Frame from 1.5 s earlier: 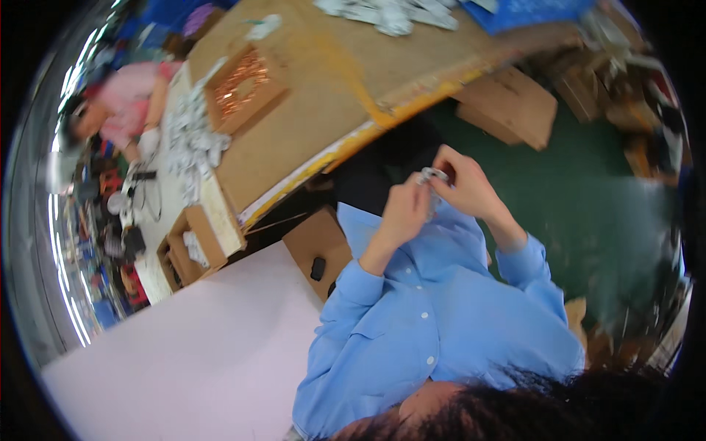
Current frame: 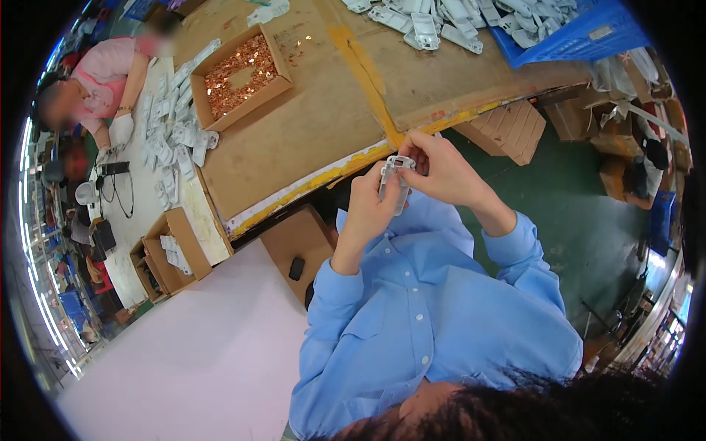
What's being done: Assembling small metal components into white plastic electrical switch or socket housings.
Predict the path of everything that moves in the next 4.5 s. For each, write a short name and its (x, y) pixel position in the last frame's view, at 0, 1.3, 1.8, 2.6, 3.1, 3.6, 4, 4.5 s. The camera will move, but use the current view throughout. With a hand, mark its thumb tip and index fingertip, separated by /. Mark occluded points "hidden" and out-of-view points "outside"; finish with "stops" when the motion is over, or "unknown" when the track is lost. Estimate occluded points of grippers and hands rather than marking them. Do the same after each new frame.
white plastic housing: (395, 180) (361, 166) (168, 155) hidden hidden hidden hidden hidden
white plastic housing: (425, 31) (425, 31) (426, 28) (267, 127) (234, 150) stops
left hand: (397, 174)/(404, 171) (356, 156)/(368, 153) (170, 155)/(166, 161) (268, 140)/(266, 127) (254, 162)/(238, 153) (259, 158)/(241, 150) stops
right hand: (405, 171)/(408, 158) (365, 160)/(363, 144) (425, 40)/(437, 27) (295, 133)/(272, 107) (245, 86)/(239, 88) (248, 83)/(241, 87) (246, 84)/(240, 88) (250, 73)/(247, 76)

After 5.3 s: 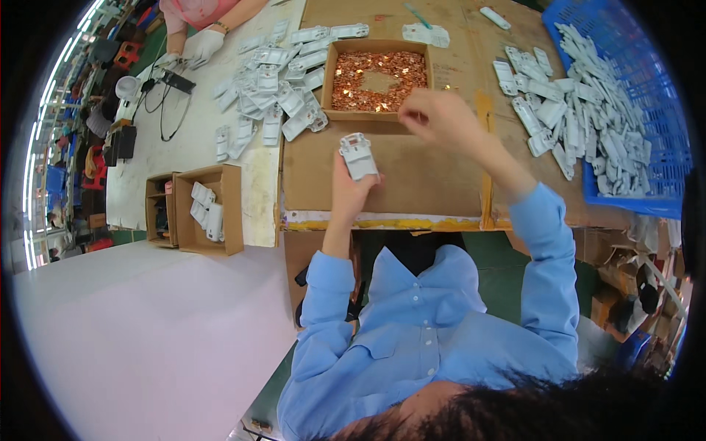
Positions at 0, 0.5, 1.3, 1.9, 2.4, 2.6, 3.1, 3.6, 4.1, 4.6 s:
white plastic housing: (359, 157) (467, 222) (488, 255) (486, 255) (479, 250) (479, 250) (475, 249) (461, 235) (450, 221) (259, 128)
small copper contact: (404, 115) (462, 196) hidden hidden hidden hidden hidden hidden hidden hidden
left hand: (373, 176)/(360, 148) (457, 224)/(460, 188) (463, 232)/(472, 220) (466, 231)/(471, 226) (460, 227)/(464, 223) (460, 230)/(464, 223) (462, 233)/(466, 224) (447, 225)/(451, 218) (432, 231)/(436, 211) (252, 137)/(238, 126)
right hand: (409, 120)/(409, 117) (466, 208)/(469, 204) (476, 235)/(486, 223) (477, 232)/(482, 227) (473, 234)/(478, 226) (471, 235)/(476, 225) (469, 235)/(476, 228) (454, 225)/(459, 217) (447, 217)/(444, 208) (524, 143)/(529, 132)

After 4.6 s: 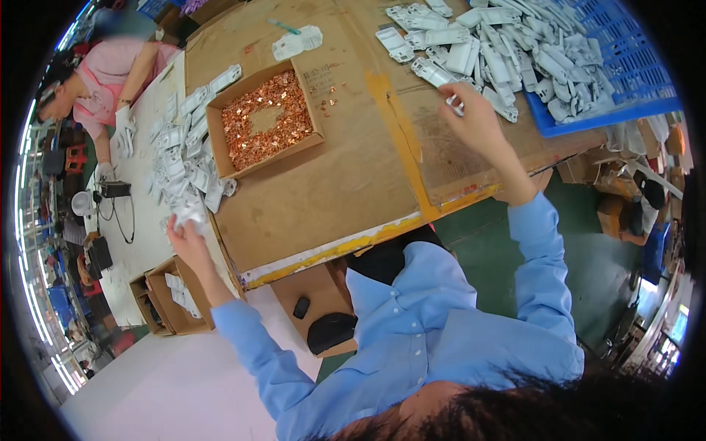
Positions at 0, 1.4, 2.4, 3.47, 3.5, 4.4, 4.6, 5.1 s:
white plastic housing: (437, 76) (289, 211) (288, 209) (415, 245) (415, 245) (416, 260) (411, 259) (411, 257)
small copper contact: hidden hidden (263, 103) (414, 229) (414, 229) hidden hidden hidden
left hand: (190, 219)/(176, 214) (268, 193)/(282, 195) (286, 204)/(279, 190) (417, 246)/(409, 218) (416, 246)/(409, 219) (409, 251)/(411, 238) (409, 251)/(410, 237) (410, 251)/(411, 231)
right hand: (443, 107)/(444, 91) (259, 121)/(261, 119) (273, 109)/(276, 104) (421, 234)/(425, 232) (421, 234)/(425, 232) (423, 251)/(428, 241) (422, 254)/(425, 244) (418, 252)/(422, 240)

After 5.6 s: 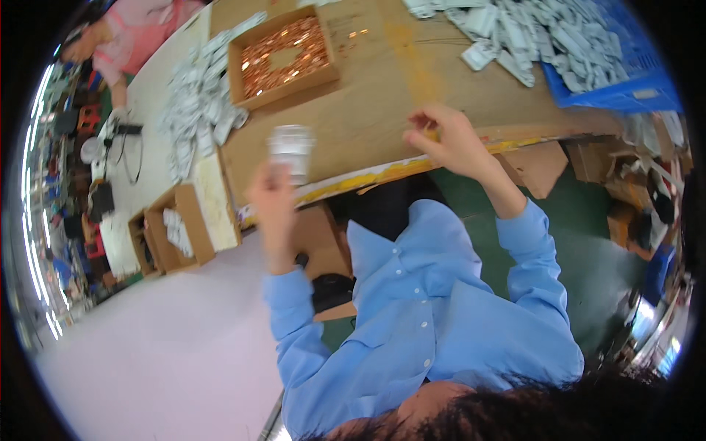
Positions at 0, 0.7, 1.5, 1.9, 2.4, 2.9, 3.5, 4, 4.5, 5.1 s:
white plastic housing: (290, 153) (177, 127) hidden hidden hidden hidden hidden hidden hidden hidden
white plastic housing: (516, 69) (506, 64) (300, 136) (284, 143) (283, 143) (283, 144) (283, 150) (415, 177) (437, 195) (429, 196)
small copper contact: hidden hidden hidden hidden hidden hidden (298, 101) (421, 163) (434, 176) hidden
left hand: (285, 165)/(285, 165) (182, 125)/(166, 125) (291, 146)/(290, 135) (290, 153)/(265, 139) (292, 155)/(267, 138) (292, 156)/(269, 139) (293, 162)/(287, 137) (421, 194)/(409, 139) (436, 202)/(429, 157) (421, 184)/(427, 162)
right hand: (410, 137)/(414, 120) (505, 75)/(509, 75) (320, 129)/(318, 119) (280, 63)/(273, 61) (279, 72)/(277, 65) (280, 64)/(279, 60) (306, 105)/(307, 99) (430, 170)/(430, 165) (439, 178)/(448, 165) (435, 182)/(443, 170)

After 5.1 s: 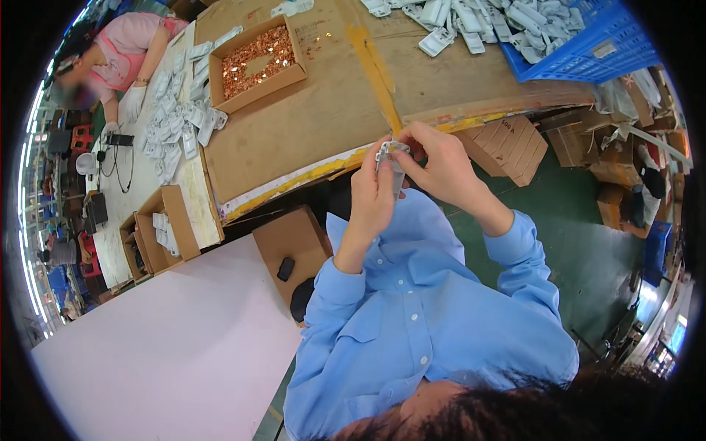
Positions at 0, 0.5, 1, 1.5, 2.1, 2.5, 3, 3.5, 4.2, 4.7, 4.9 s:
white plastic housing: (390, 164) (389, 162) (387, 164) (379, 164) (335, 161) (229, 160) (155, 135) hidden hidden hidden hidden
white plastic housing: (436, 42) (436, 42) (436, 42) (436, 42) (436, 42) (436, 42) (436, 46) (314, 119) (263, 145) stops
left hand: (386, 159)/(391, 139) (385, 156)/(391, 142) (384, 161)/(390, 147) (377, 164)/(381, 148) (337, 156)/(339, 144) (226, 150)/(218, 149) (158, 133)/(147, 140) (293, 132)/(308, 126) (258, 136)/(253, 130) stops
right hand: (398, 153)/(405, 142) (391, 151)/(402, 142) (390, 157)/(399, 147) (383, 158)/(388, 146) (339, 154)/(342, 141) (376, 98)/(380, 75) (432, 67)/(433, 60) (338, 147)/(334, 138) (259, 70)/(252, 73) stops

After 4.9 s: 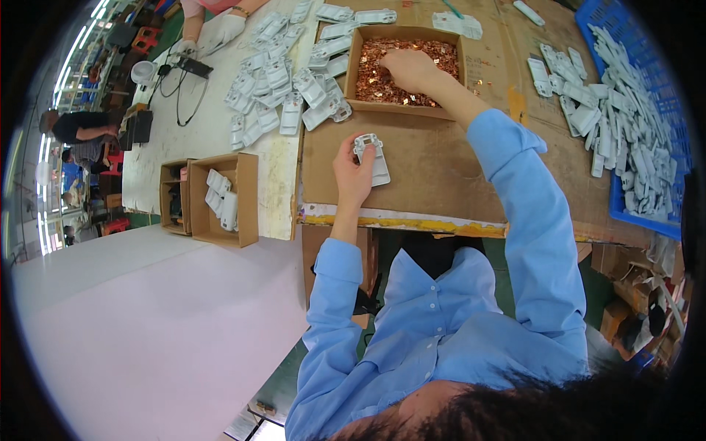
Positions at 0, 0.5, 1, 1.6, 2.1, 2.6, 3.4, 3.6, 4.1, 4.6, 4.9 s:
white plastic housing: (373, 160) (373, 159) (373, 160) (372, 159) (369, 155) (491, 247) (480, 261) (476, 262) (479, 266) (490, 274) (484, 271)
small copper contact: hidden hidden hidden (392, 58) (439, 109) (528, 255) (503, 271) (507, 273) (491, 259) (488, 261) hidden
left hand: (371, 146)/(365, 134) (371, 146)/(365, 134) (371, 146)/(366, 134) (371, 146)/(365, 135) (366, 141)/(361, 131) (499, 229)/(498, 229) (482, 249)/(486, 246) (480, 248)/(484, 243) (474, 266)/(479, 242) (481, 277)/(489, 252) (478, 263)/(486, 251)
right hand: (395, 72)/(391, 69) (395, 73)/(387, 68) (398, 72)/(391, 66) (397, 64)/(397, 59) (449, 115)/(440, 106) (534, 253)/(532, 247) (511, 272)/(515, 267) (511, 272)/(514, 268) (493, 267)/(495, 263) (490, 264)/(501, 259) (487, 265)/(500, 256)

